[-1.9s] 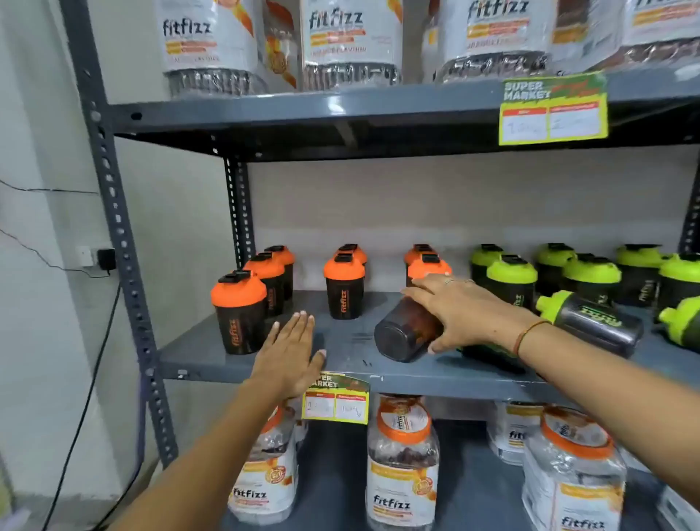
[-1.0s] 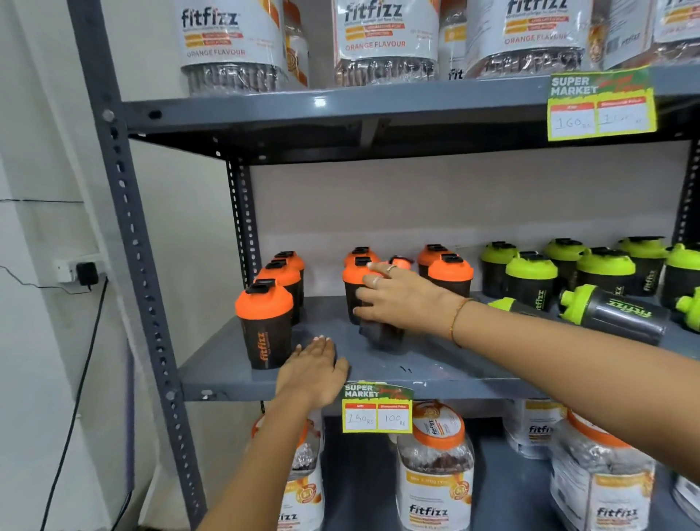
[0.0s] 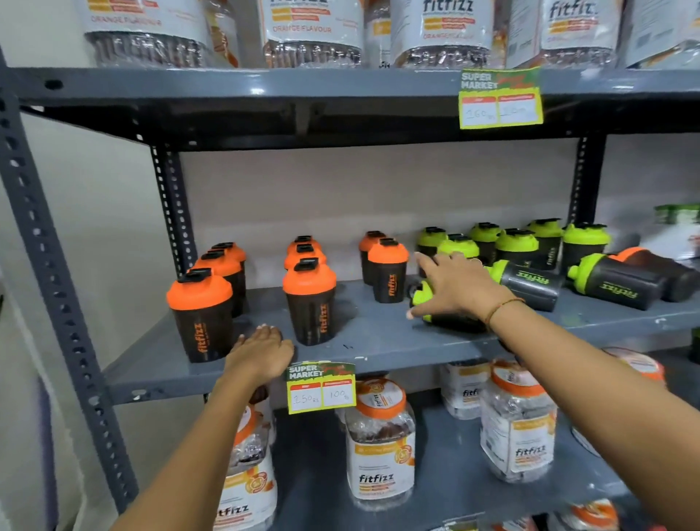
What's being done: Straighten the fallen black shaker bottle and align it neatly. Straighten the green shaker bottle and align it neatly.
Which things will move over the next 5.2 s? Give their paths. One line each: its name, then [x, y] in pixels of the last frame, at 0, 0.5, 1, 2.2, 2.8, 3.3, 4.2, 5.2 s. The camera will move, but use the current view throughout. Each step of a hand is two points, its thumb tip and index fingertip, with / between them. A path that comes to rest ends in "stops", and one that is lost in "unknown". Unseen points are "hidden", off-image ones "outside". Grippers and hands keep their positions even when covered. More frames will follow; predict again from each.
black shaker bottle with green lid: [451, 309] [459, 279] [469, 289] stops
black shaker bottle with green lid: [526, 285] [526, 285] [526, 285] [525, 269] [551, 278] stops
black shaker bottle with green lid: [616, 281] [616, 281] [616, 281] [616, 281] [616, 281] [616, 281] [621, 279] [606, 271]
left hand: [284, 340]/[275, 326] [285, 338]/[276, 325] [284, 338]/[275, 322] [281, 340]/[272, 323] [282, 340]/[274, 323] [292, 308]/[273, 283] [421, 324]/[408, 309] [420, 324]/[404, 308]
right hand: [407, 313]/[419, 250] [434, 294]/[456, 249] [452, 289]/[479, 258] [505, 279]/[531, 243] [530, 275]/[568, 254] [551, 262]/[583, 250] [586, 295]/[605, 261] [653, 230]/[662, 223]

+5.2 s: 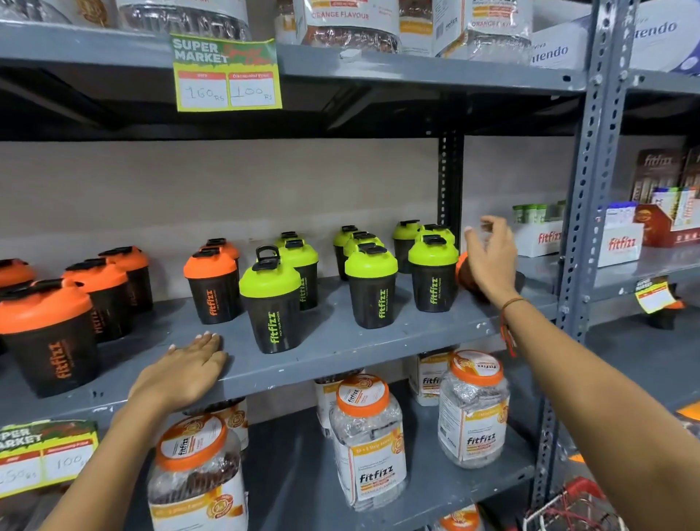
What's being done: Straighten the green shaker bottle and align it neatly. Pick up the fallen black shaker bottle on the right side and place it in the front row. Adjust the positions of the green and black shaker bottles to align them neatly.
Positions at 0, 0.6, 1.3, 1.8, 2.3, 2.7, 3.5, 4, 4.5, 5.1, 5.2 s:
black shaker bottle with green lid: [271, 305] [271, 305] [271, 305] [271, 305] [271, 305] [271, 305] [278, 303] [313, 298] stops
black shaker bottle with green lid: [372, 286] [372, 286] [372, 286] [372, 286] [372, 286] [372, 286] [373, 285] [391, 285] [401, 282] stops
black shaker bottle with green lid: [433, 274] [433, 274] [433, 274] [433, 274] [433, 274] [433, 274] [433, 274] [433, 274] [433, 274] [461, 271] [464, 271]
black shaker bottle with orange lid: [481, 276] [484, 276] [375, 166] [176, 294] [187, 315] stops
left hand: [222, 350]/[217, 330] [221, 351]/[218, 329] [184, 363]/[181, 346] [154, 376]/[151, 355] [153, 374]/[150, 352] [127, 365]/[144, 366] [303, 323]/[262, 306] [343, 315]/[295, 300] [417, 328]/[381, 283] [425, 297]/[380, 290] [427, 297]/[380, 288]
right hand: [467, 230]/[481, 223] [460, 279]/[493, 258] [347, 158]/[398, 125] [140, 301]/[196, 252] [153, 325]/[209, 274] [173, 348]/[201, 292] [358, 308]/[389, 266] [374, 311]/[400, 280] [437, 267]/[468, 246] [461, 289]/[461, 255] [464, 289]/[463, 253]

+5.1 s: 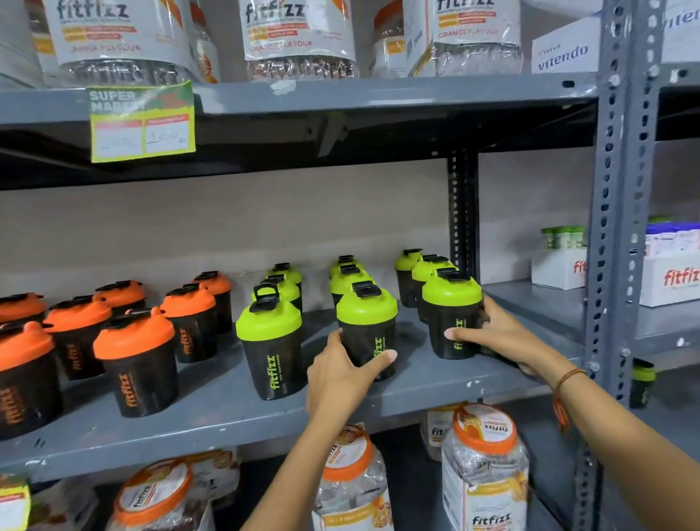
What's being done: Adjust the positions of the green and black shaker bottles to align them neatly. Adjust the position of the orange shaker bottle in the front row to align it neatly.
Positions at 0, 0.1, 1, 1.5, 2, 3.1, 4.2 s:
black shaker bottle with orange lid: [15, 380] [15, 380] [15, 380] [15, 380] [15, 380] [15, 380] outside
black shaker bottle with green lid: [453, 314] [455, 314] [469, 315] stops
left hand: [395, 350]/[354, 336] [398, 349]/[355, 333] [400, 351]/[359, 330] [303, 371]/[240, 328] [290, 379]/[259, 351] [7, 415]/outside outside/[0, 397]
right hand: [446, 338]/[453, 294] [450, 339]/[456, 292] [461, 336]/[468, 293] [362, 345]/[405, 280] [357, 359]/[385, 319] [102, 406]/[177, 330] [88, 417]/[143, 353]

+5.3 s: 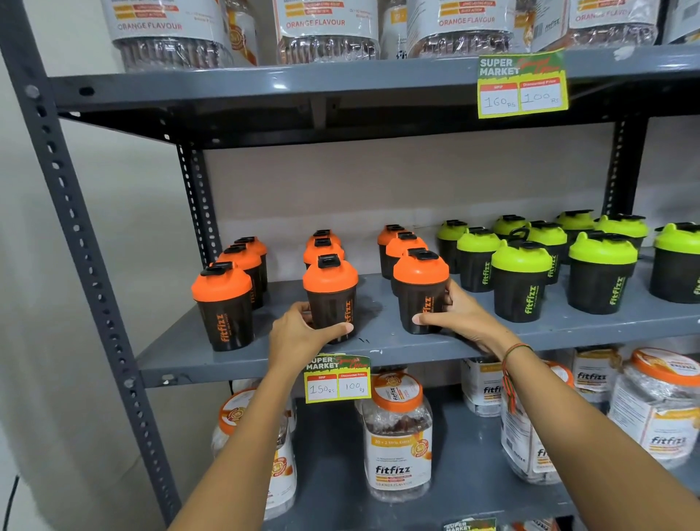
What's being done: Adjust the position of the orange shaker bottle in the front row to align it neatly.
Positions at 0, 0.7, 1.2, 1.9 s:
left hand: [351, 323]/[313, 306] [313, 312]/[278, 296] [255, 336]/[209, 321] [246, 341]/[207, 328]
right hand: [413, 321]/[422, 278] [419, 291]/[458, 254] [319, 330]/[370, 277] [312, 333]/[345, 298]

